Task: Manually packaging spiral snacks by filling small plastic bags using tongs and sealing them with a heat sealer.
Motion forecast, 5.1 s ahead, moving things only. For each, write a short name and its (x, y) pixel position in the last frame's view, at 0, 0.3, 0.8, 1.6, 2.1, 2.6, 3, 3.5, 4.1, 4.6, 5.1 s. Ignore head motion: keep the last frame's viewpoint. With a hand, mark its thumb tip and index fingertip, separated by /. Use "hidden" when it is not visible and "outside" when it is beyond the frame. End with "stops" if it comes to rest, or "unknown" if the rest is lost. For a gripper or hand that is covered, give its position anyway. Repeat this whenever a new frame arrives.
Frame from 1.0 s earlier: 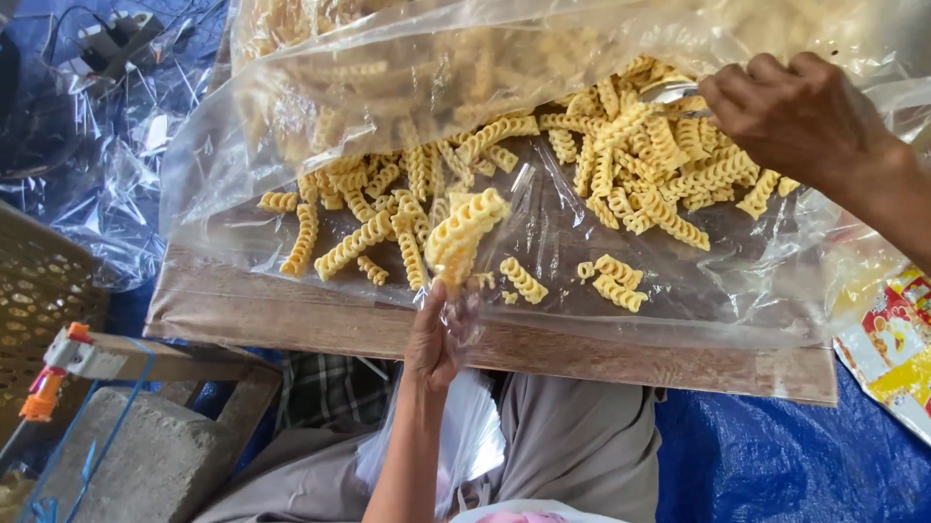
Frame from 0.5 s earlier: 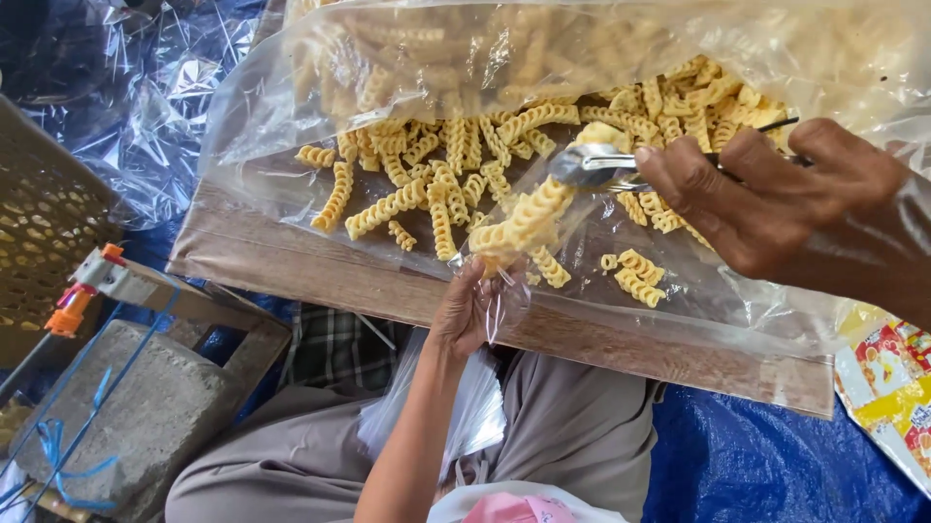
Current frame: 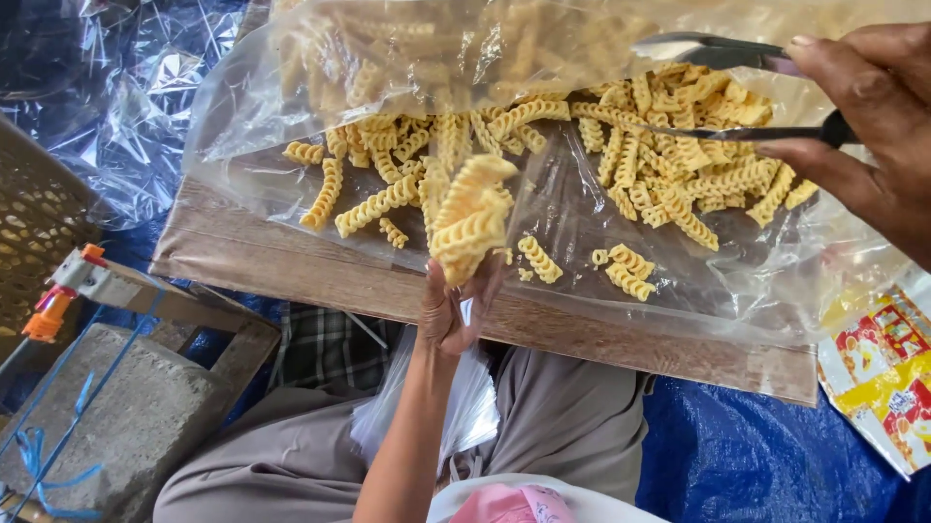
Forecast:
metal tongs with black grip: (749, 90) (697, 129) (715, 127) (627, 269) (621, 255) (729, 301) (687, 438) (698, 429) (599, 310) (557, 235) (547, 245)
small clear bag of spiral snacks: (471, 221) (457, 229) (467, 242) (462, 268) (486, 289) (482, 315) (502, 414) (518, 398) (506, 357) (462, 358) (452, 461)
long yellow spiral snack: (605, 115) (605, 115) (616, 111) (595, 468) (595, 468) (595, 468) (595, 468) (611, 434) (486, 384) (440, 320) (400, 422)
short yellow spiral snack: (540, 259) (540, 259) (540, 259) (540, 259) (541, 280) hidden hidden hidden hidden hidden hidden
curved yellow spiral snack: (473, 182) (443, 192) (467, 203) (463, 239) (487, 264) (483, 283) hidden hidden hidden hidden hidden
left hand: (431, 266)/(472, 233) (418, 268)/(459, 231) (431, 269)/(443, 251) (428, 306)/(436, 273) (441, 314)/(459, 285) (420, 334)/(454, 320) (460, 461)/(492, 410) (496, 452)/(512, 391) (475, 422)/(483, 345) (446, 396)/(459, 338) (438, 433)/(469, 432)
right hand: (771, 146)/(788, 58) (707, 145)/(731, 122) (742, 139)/(744, 110) (625, 283)/(633, 253) (684, 266)/(666, 236) (726, 326)/(748, 278) (707, 456)/(689, 409) (751, 442)/(732, 405) (671, 331)/(602, 299) (548, 271)/(559, 222) (446, 421)/(429, 391)

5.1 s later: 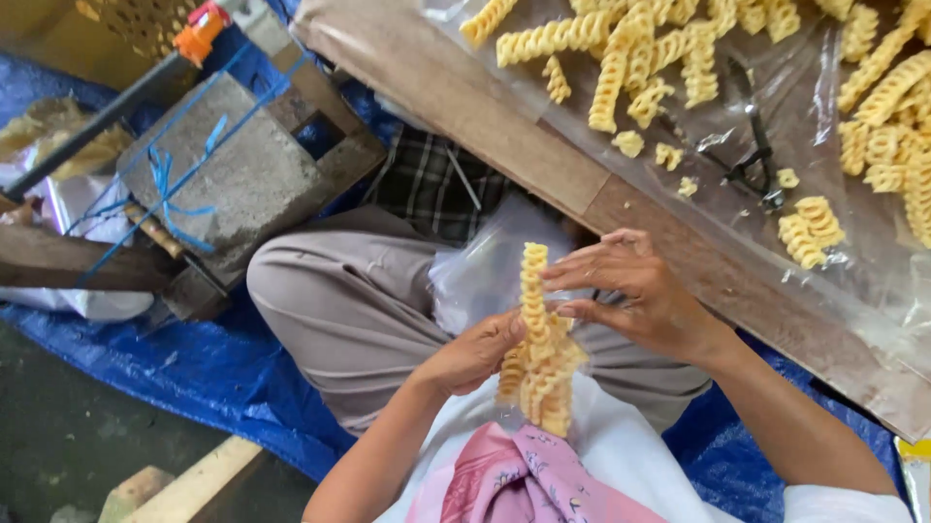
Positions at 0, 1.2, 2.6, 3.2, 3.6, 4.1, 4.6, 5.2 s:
small clear bag of spiral snacks: (543, 349) (493, 376) (480, 318) (468, 266) (378, 276) (271, 255) (211, 267) (169, 244)
long yellow spiral snack: (534, 288) (488, 340) (445, 298) (459, 253) (345, 270) hidden hidden hidden
left hand: (523, 319)/(548, 329) (501, 413)/(502, 309) (467, 376)/(479, 280) (487, 336)/(441, 223) (332, 231)/(348, 214) (215, 228)/(232, 225) (120, 251)/(135, 252) (107, 254)/(100, 261)
right hand: (567, 305)/(557, 269) (511, 302)/(515, 296) (512, 262)/(527, 259) (495, 217)/(497, 162) (369, 189)/(380, 207) (259, 179)/(251, 178) (227, 176)/(234, 172) (191, 192)/(203, 191)

